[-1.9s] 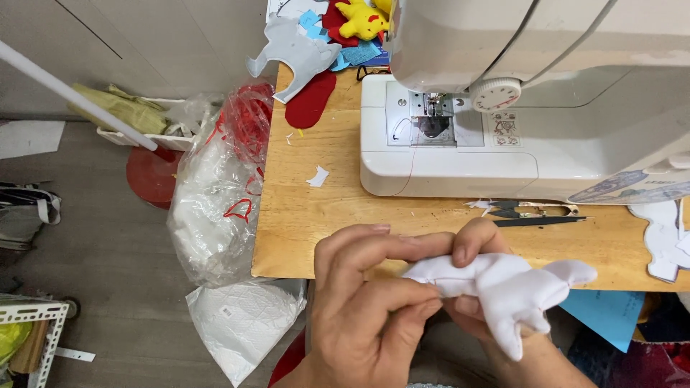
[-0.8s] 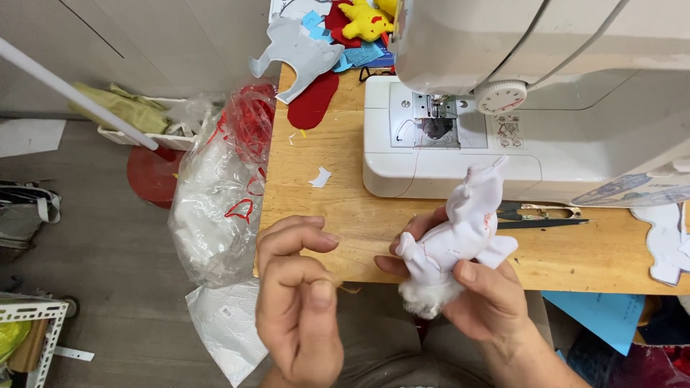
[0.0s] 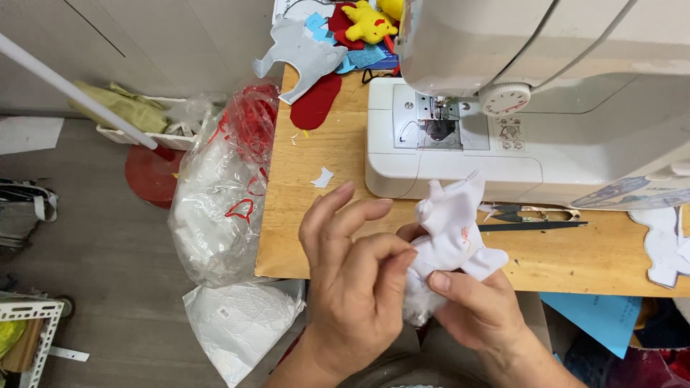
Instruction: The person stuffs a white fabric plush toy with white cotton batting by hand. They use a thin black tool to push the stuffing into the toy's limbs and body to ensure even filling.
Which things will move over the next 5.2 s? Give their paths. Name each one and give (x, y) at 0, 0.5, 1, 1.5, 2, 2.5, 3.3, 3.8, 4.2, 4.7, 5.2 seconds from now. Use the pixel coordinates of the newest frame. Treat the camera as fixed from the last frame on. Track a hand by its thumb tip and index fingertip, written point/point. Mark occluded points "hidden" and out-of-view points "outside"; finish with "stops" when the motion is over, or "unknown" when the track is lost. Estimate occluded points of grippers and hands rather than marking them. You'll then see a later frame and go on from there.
white fabric plush toy: (448, 239) (446, 221) (453, 220) (450, 211) (441, 227) (478, 210) (459, 214) (465, 237) (461, 230) stops
wad of white cotton batting: (418, 309) (421, 295) (432, 282) (416, 261) (397, 267) (428, 249) (409, 257) (396, 262) (392, 249) hidden hidden
left hand: (409, 257)/(408, 250) (303, 237)/(283, 240) (423, 293)/(404, 251) (416, 257)/(398, 223) (404, 239)/(391, 249) (405, 261)/(402, 246) (422, 235)/(403, 207) (415, 261)/(417, 241) (398, 252)/(412, 239) (393, 248)/(382, 250) (421, 284)/(429, 229)
right hand: (434, 278)/(419, 236) (489, 244)/(430, 193) (477, 228)/(435, 198) (465, 222)/(434, 198) (453, 246)/(426, 201) (463, 230)/(464, 192) (443, 230)/(426, 203) (464, 255)/(440, 194) (456, 228)/(436, 198) (445, 233)/(424, 202) (453, 232)/(430, 200)

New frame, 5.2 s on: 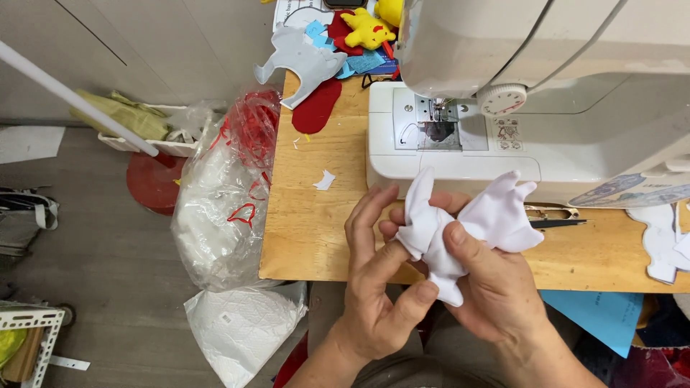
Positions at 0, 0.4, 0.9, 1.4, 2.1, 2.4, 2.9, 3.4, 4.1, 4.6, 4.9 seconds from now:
white fabric plush toy: (461, 226) (448, 238) (468, 244) (463, 240) (471, 223) (462, 225) (461, 227) (467, 235) (467, 235) (459, 238) (436, 248)
left hand: (424, 281)/(431, 229) (404, 252)/(406, 244) (429, 284)/(455, 247) (443, 295)/(467, 234) (460, 275)/(464, 258) (445, 272)/(442, 211) (424, 247)/(427, 239) (444, 270)/(441, 266) (453, 273)/(464, 244) (438, 278)/(450, 212) (449, 290)/(441, 213)
right hand: (453, 231)/(431, 201) (438, 263)/(432, 211) (452, 258)/(446, 214) (449, 257)/(439, 225) (482, 220)/(435, 208) (465, 227)/(425, 216) (476, 229)/(461, 205) (460, 244)/(446, 225) (455, 248)/(439, 207) (461, 241)/(428, 241) (488, 249)/(438, 208)

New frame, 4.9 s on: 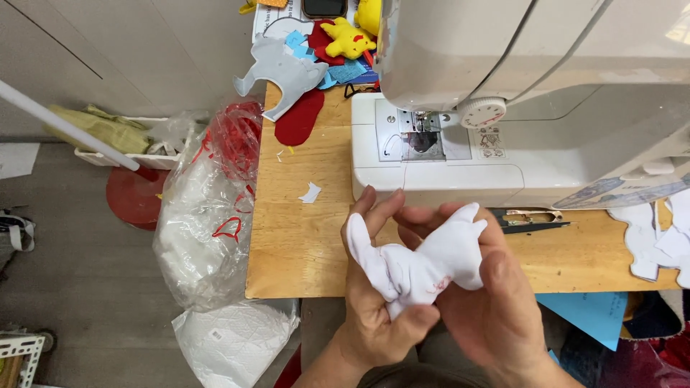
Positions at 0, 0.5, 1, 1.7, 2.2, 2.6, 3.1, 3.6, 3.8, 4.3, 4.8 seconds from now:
white fabric plush toy: (423, 265) (452, 277) (453, 270) (441, 275) (441, 267) (394, 258) (422, 274) (443, 297) (435, 292) (424, 263) (418, 252)
thin black tweezers: (533, 227) (533, 227) (533, 227) (533, 227) (533, 227) (533, 227) (533, 227) (533, 227) (509, 229) (523, 240) (522, 317)
left hand: (437, 310)/(426, 227) (448, 313)/(436, 244) (471, 283)/(467, 238) (449, 300)/(398, 241) (451, 287)/(422, 241) (410, 286)/(403, 242) (407, 305)/(387, 244) (448, 297)/(444, 238) (450, 286)/(460, 268) (407, 237)/(430, 228) (394, 227)/(409, 207)
right hand: (474, 266)/(423, 222) (490, 265)/(449, 238) (473, 279)/(444, 254) (489, 243)/(443, 224) (459, 257)/(426, 229) (461, 281)/(433, 243) (470, 261)/(466, 243) (462, 294)/(466, 263) (521, 253)/(518, 235) (537, 248)/(547, 240) (542, 330)/(528, 314)

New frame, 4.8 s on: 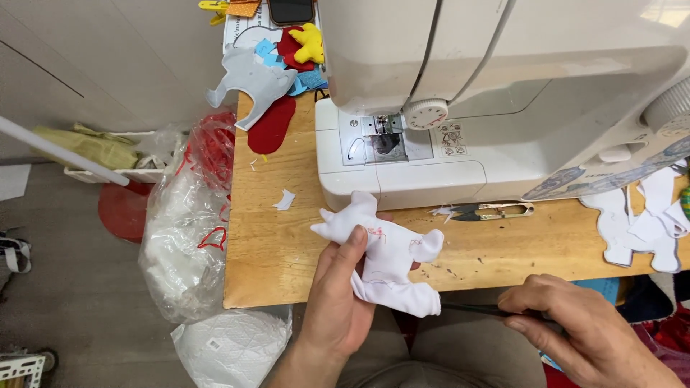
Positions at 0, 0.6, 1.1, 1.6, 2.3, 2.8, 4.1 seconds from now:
white fabric plush toy: (384, 253) (400, 246) (417, 255) (431, 262) (425, 258) (447, 283) (442, 259)
thin black tweezers: (491, 311) (454, 298) hidden hidden hidden hidden hidden
left hand: (357, 231)/(375, 210) (385, 234)/(403, 228) (415, 246)/(422, 263) (400, 245)/(418, 253) (397, 251)/(395, 239) (431, 279)/(426, 273) (401, 247)/(402, 236)
right hand: (511, 323)/(498, 308) (459, 307)/(453, 306) (450, 299)/(436, 297) (466, 286)/(469, 292) (477, 293)/(467, 287) (483, 287)/(475, 283) (465, 291)/(470, 291)

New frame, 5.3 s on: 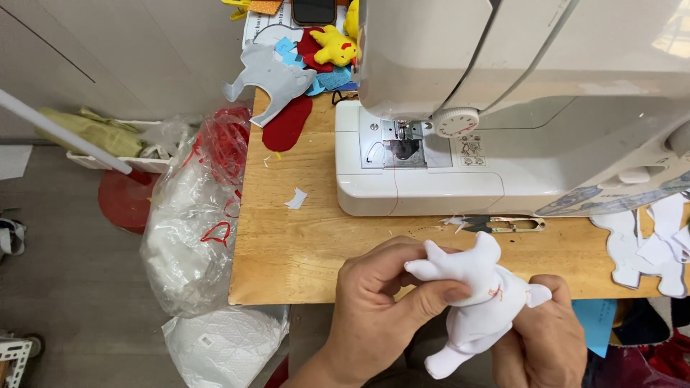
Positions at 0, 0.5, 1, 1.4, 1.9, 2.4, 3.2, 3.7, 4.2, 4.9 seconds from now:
white fabric plush toy: (481, 297) (468, 285) (410, 249) (387, 229) (415, 241) (404, 232) (398, 229) (407, 230) (409, 229) (398, 220)
thin black tweezers: hidden hidden (472, 305) (592, 324) (556, 306) (531, 322) (538, 319) (550, 335) (546, 336) (502, 310)
left hand: (466, 290)/(451, 272) (448, 273)/(437, 271) (382, 232)/(385, 224) (341, 204)/(357, 183) (368, 224)/(378, 199) (407, 237)/(422, 216) (392, 223)/(399, 215) (403, 225)/(408, 217) (405, 229)/(406, 208) (423, 255)/(394, 206)
right hand: (494, 307)/(485, 318) (491, 295)/(481, 306) (469, 311)/(472, 295) (553, 339)/(566, 314) (498, 301)/(515, 287) (494, 308)/(487, 284) (502, 313)/(490, 298) (511, 326)/(500, 310) (509, 326)/(501, 309) (490, 321)/(481, 286)

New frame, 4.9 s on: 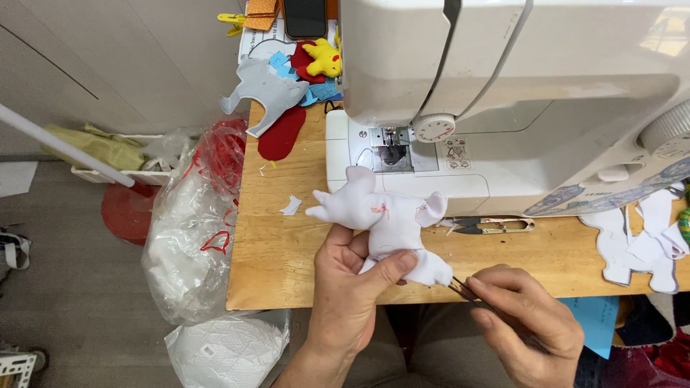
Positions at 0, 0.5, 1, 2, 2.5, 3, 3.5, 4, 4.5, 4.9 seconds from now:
white fabric plush toy: (388, 224) (387, 227) (395, 223) (384, 212) (405, 218) (411, 218) (416, 221) (406, 220) (417, 226) (427, 237)
thin black tweezers: (491, 309) (468, 285) (458, 304) (463, 302) (458, 301) (456, 298) (455, 302) (465, 299) (462, 305) hidden
left hand: (413, 257)/(385, 211) (410, 261)/(383, 215) (418, 266)/(391, 219) (390, 245)/(368, 199) (406, 262)/(384, 211) (408, 264)/(374, 201) (420, 274)/(386, 206) (420, 278)/(389, 218) (428, 277)/(423, 252) (444, 295)/(432, 256)
right hand: (479, 321)/(470, 286) (466, 302)/(462, 276) (465, 315)/(451, 307) (467, 313)/(458, 307) (456, 310)/(444, 289) (459, 306)/(455, 310) (463, 308)/(460, 316) (470, 308)/(467, 314) (468, 314)/(465, 316) (467, 306)/(464, 312)

